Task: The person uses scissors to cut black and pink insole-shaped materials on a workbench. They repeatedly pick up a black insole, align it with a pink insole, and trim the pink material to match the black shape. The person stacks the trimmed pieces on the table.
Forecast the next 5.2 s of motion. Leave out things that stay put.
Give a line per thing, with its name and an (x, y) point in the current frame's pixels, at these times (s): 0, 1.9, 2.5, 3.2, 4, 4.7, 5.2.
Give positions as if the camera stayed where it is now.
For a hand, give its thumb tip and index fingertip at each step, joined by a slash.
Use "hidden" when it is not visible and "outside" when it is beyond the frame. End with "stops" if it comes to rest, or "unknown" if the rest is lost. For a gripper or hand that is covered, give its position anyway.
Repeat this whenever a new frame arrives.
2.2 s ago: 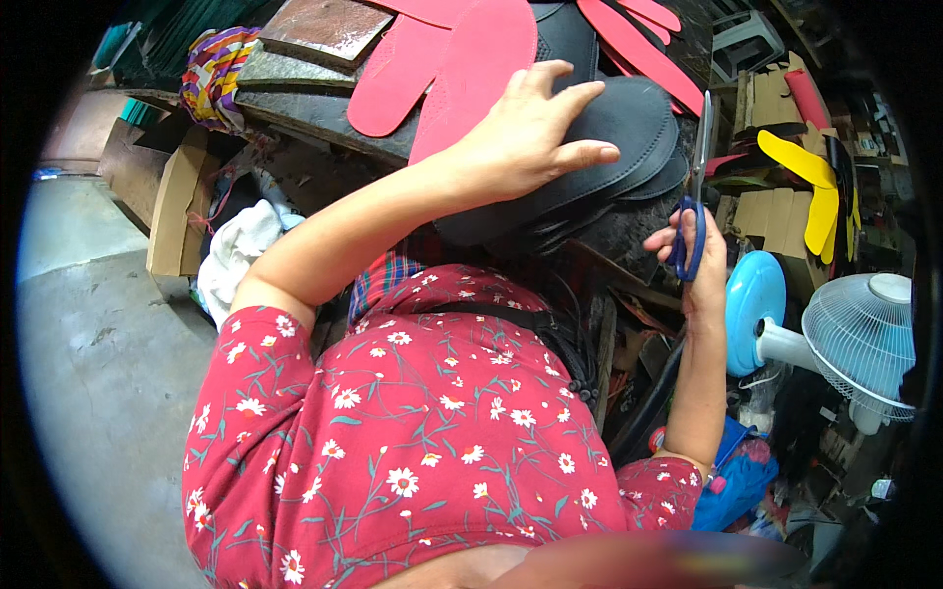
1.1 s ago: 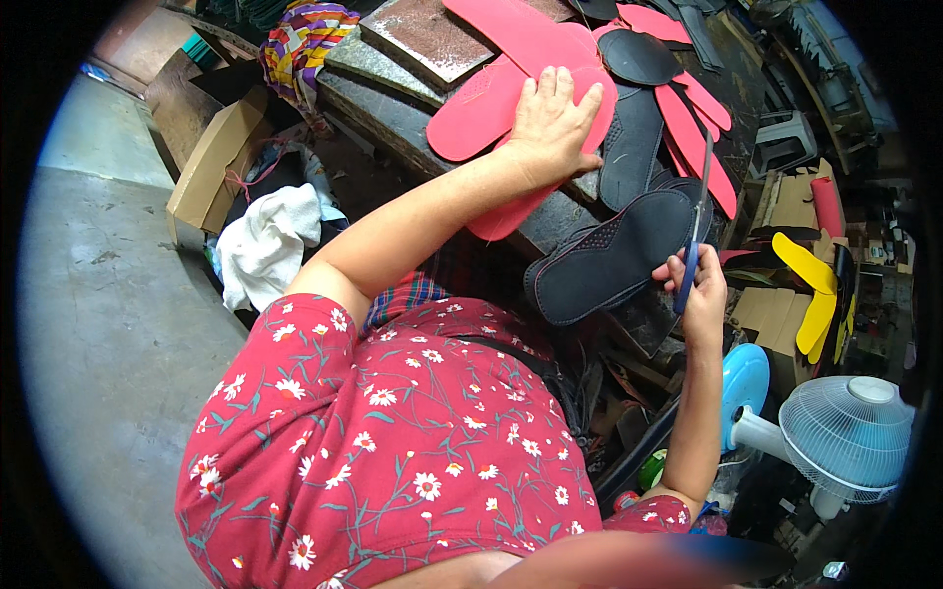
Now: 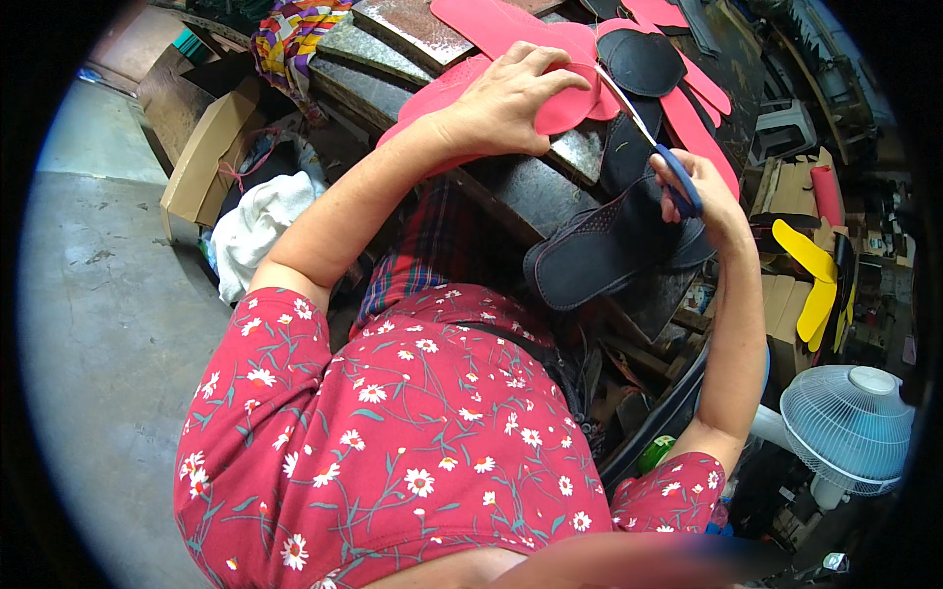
blue-handled scissors: (648, 137) (661, 215) (700, 260) (674, 271) (687, 247) (686, 198) (645, 192)
pink and black insole: (486, 115) (556, 273) (543, 193) (574, 207) (643, 250) (612, 262) (612, 262)
pink and black insole: (504, 25) (504, 25) (504, 25) (504, 25) (504, 25) (497, 50) (488, 130)
left hand: (540, 128)/(586, 83) (572, 226)/(590, 231) (576, 156)/(593, 167) (575, 143)/(614, 206) (625, 274)/(637, 217) (577, 96)/(590, 80) (566, 93)/(559, 78)
right hand: (650, 151)/(658, 181) (632, 250)/(649, 241) (667, 283)/(689, 272) (660, 303)/(687, 300) (664, 266)/(662, 271) (667, 228)/(666, 230) (678, 209)/(628, 243)

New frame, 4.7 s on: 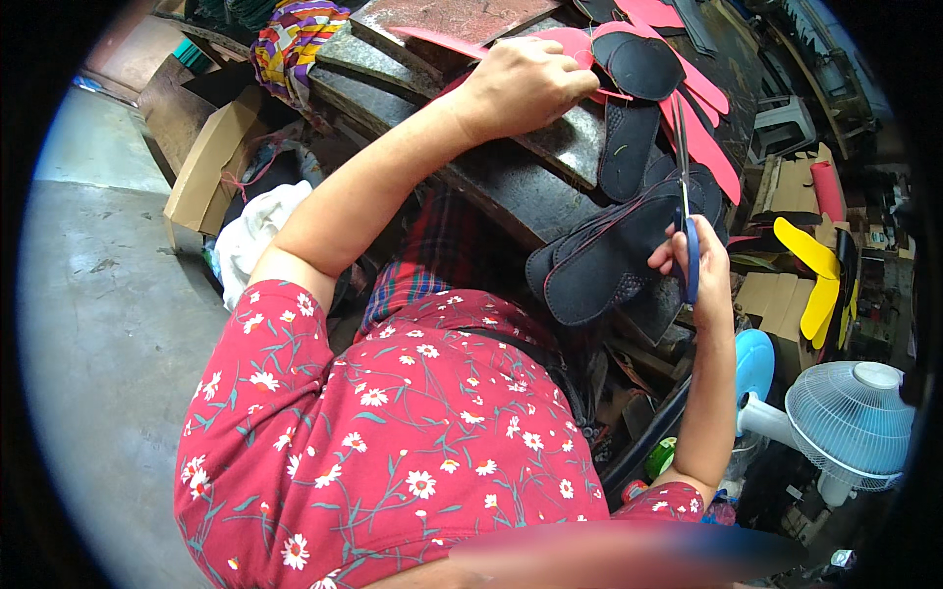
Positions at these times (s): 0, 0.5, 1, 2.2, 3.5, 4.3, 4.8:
blue-handled scissors: (685, 199) (644, 193) (664, 162) (661, 258) (668, 248) (728, 242) (684, 246)
pink and black insole: (494, 56) (487, 137) (520, 206) (553, 205) (492, 200) (659, 223) (663, 228)
left hand: (574, 100)/(586, 83) (562, 97)/(554, 82) (569, 147)/(574, 135) (551, 223)/(540, 193) (556, 131)/(605, 200) (613, 251)/(630, 190) (619, 239)/(645, 184)
right hand: (667, 229)/(666, 231) (677, 210)/(628, 246) (653, 201)/(636, 205) (662, 308)/(695, 281) (658, 295)/(691, 270) (695, 260)/(705, 267) (649, 280)/(663, 279)

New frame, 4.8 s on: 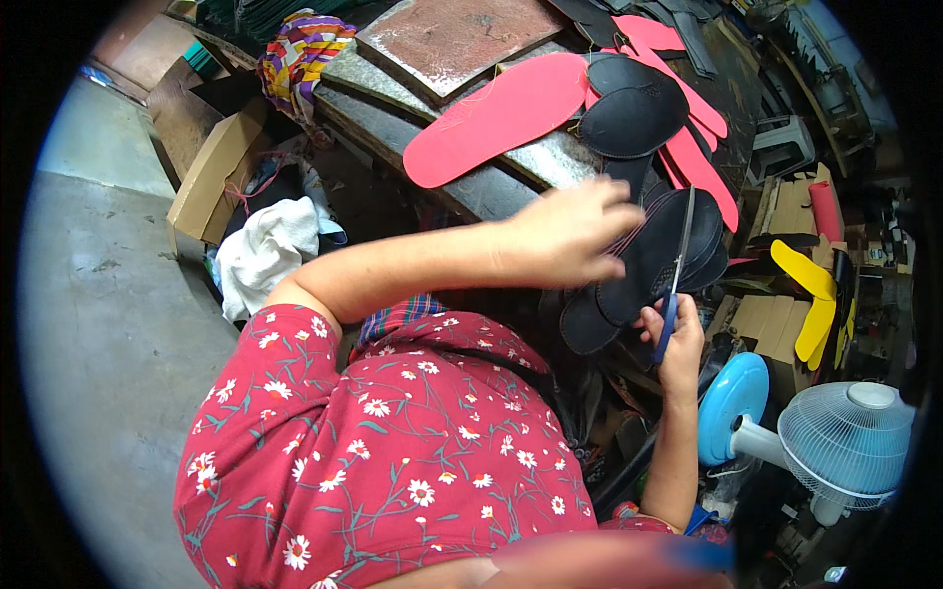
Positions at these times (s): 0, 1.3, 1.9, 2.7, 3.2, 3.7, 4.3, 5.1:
blue-handled scissors: (678, 272) (649, 200) (686, 206) (699, 280) (646, 312) (656, 310) (666, 324) (751, 281)
pink and black insole: (498, 118) (426, 71) (508, 285) (546, 241) (547, 243) (550, 245) (555, 227) (627, 310)
left hand: (613, 267)/(640, 213) (542, 139)/(535, 98) (560, 263)/(569, 244) (550, 268)/(548, 232) (569, 275)/(558, 239) (553, 277)/(559, 243) (555, 266)/(574, 219) (590, 340)/(667, 280)
right hand: (643, 307)/(656, 305) (692, 228)/(610, 253) (671, 246)/(650, 239) (651, 316)/(666, 306) (624, 357)/(658, 334) (638, 353)/(665, 340) (661, 372)/(639, 362) (681, 312)/(711, 294)

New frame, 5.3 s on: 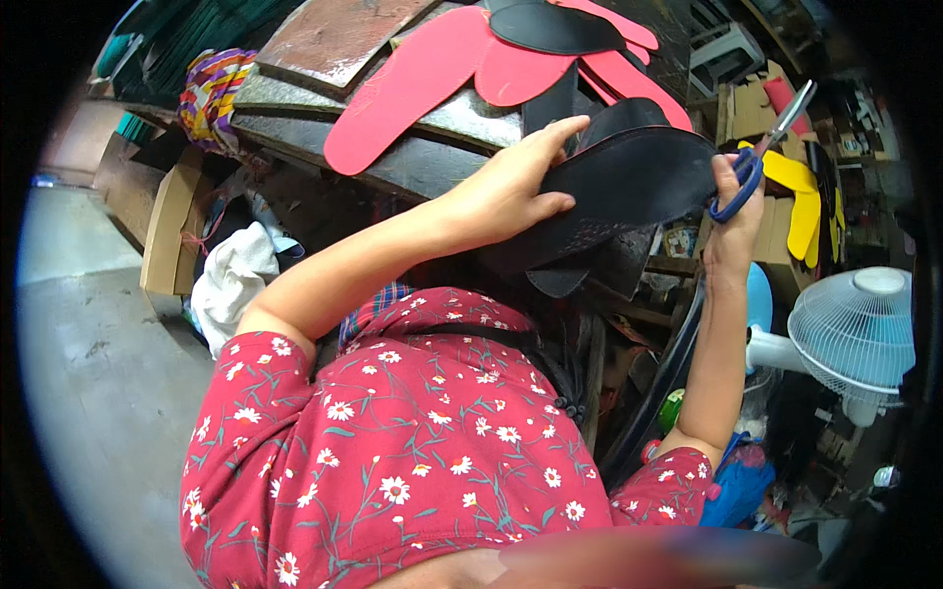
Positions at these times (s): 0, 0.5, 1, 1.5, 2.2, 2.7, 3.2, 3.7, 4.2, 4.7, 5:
blue-handled scissors: (762, 147) (684, 175) (679, 151) (668, 193) (660, 182) (652, 179) (694, 179) (672, 185) (645, 177) (692, 181) (666, 209)
pink and black insole: (604, 191) (592, 185) (594, 184) (597, 176) (603, 189) (584, 176) (580, 182) (543, 167) (485, 154) (448, 221) (404, 191)
stack of black and pink insoles: (597, 206) (597, 206) (597, 206) (597, 206) (595, 198) (582, 185) (580, 174) (542, 156) (513, 151) (485, 220) (440, 183)
left hand: (566, 208)/(587, 119) (573, 254)/(598, 192) (567, 264)/(596, 206) (597, 219)/(576, 146) (618, 132)/(600, 110) (632, 125)/(596, 113) (612, 163)/(629, 101) (573, 122)/(578, 64) (513, 97)/(536, 62) (450, 201)/(505, 153) (396, 164)/(443, 142)
right hand: (716, 161)/(728, 153) (674, 202)/(701, 212) (674, 172)/(707, 183) (657, 212)/(656, 227) (636, 207)/(642, 215) (627, 203)/(625, 208) (665, 205)/(657, 204) (661, 205)/(662, 217) (648, 192)/(652, 200) (651, 222)/(659, 205) (648, 261)/(639, 249)

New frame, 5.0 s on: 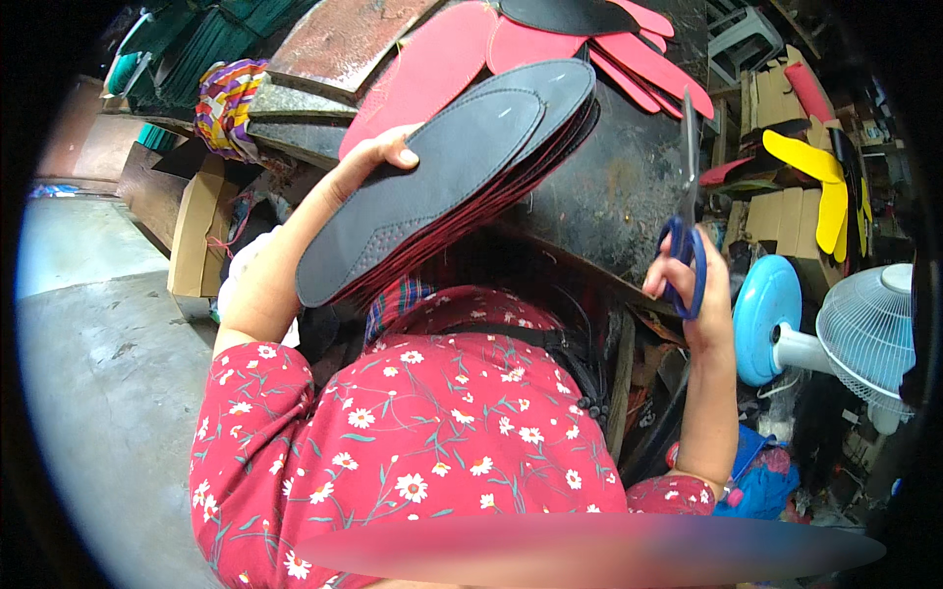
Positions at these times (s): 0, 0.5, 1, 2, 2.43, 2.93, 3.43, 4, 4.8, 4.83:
blue-handled scissors: (688, 203) (605, 227) (618, 203) (604, 230) (640, 239) (645, 258) (631, 252) (654, 181) hidden hidden
pink and black insole: (420, 191) (405, 204) (385, 208) (402, 218) (407, 217) (408, 219) (421, 228) (518, 163) hidden hidden
stack of black and pink insoles: (449, 184) (442, 196) (426, 196) (442, 203) (443, 201) (444, 204) (455, 213) (532, 149) (691, 135) (682, 129)
left hand: (409, 166)/(458, 140) (384, 181)/(450, 155) (364, 189)/(443, 158) (381, 193)/(449, 158) (384, 200)/(453, 167) (384, 201)/(448, 165) (400, 213)/(456, 178) (481, 151)/(508, 78) (675, 179)/(637, 71) (667, 166)/(625, 62)
right hand: (670, 257)/(662, 245) (671, 266)/(572, 291) (651, 240)/(601, 266) (686, 265)/(593, 319) (725, 298)/(609, 319) (731, 307)/(618, 345) (713, 295)/(612, 337) (656, 188)/(675, 184) (619, 211)/(664, 158) (626, 213)/(670, 157)

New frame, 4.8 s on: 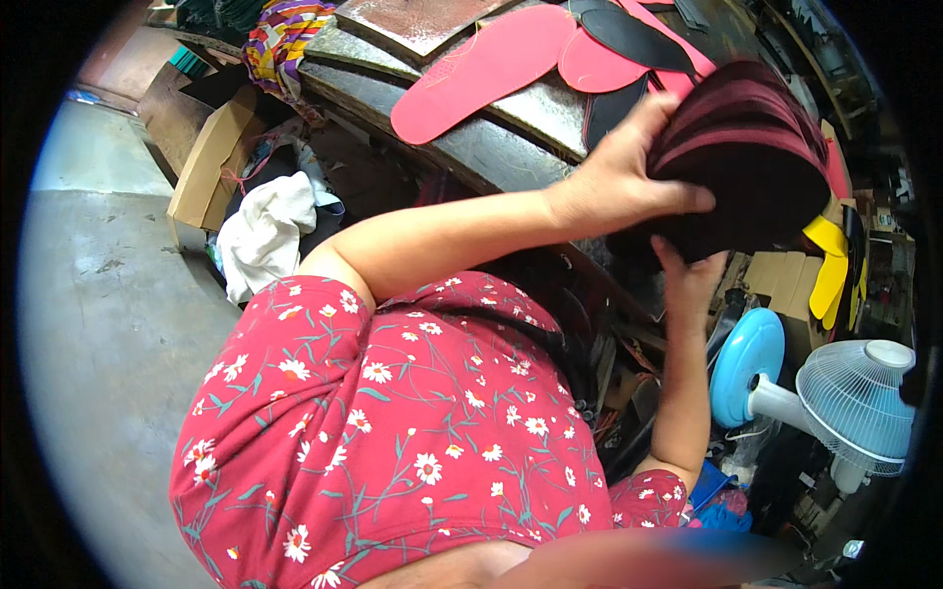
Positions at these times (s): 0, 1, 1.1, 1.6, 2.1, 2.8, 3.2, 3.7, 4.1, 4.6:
blue-handled scissors: hidden (675, 187) (675, 187) (675, 187) (675, 187) (675, 187) (676, 198) (723, 232) (733, 199) (636, 137)
stack of black and pink insoles: (725, 174) (617, 222) (616, 209) (630, 139) (414, 8) (397, 21) stops
pink insole: (483, 71) (483, 71) (483, 71) (483, 71) (483, 71) (483, 71) (483, 71) (483, 71) (483, 75) (489, 91)
pink insole: (604, 63) (604, 63) (604, 63) (604, 63) (604, 63) (630, 60) (597, 91) (584, 159) (573, 152) (573, 152)
black insole: (637, 40) (637, 40) (637, 40) (637, 40) (637, 40) (659, 51) (666, 94) (636, 164) (627, 156) (627, 156)
left hand: (710, 201)/(693, 103) (571, 217)/(596, 129) (573, 214)/(576, 100) (606, 224)/(609, 143) (398, 9)/outside (643, 105)/(642, 44) (620, 109)/(630, 100) (568, 185)/(591, 177) (558, 90)/(557, 30) (565, 116)/(554, 56)
right hand: (650, 236)/(700, 195) (659, 292)/(682, 250) (662, 288)/(687, 250) (632, 264)/(651, 217) (673, 256)/(697, 230) (675, 245)/(695, 227) (674, 243)/(692, 229) (722, 264)/(718, 258) (742, 245)/(715, 237) (673, 150)/(624, 184)

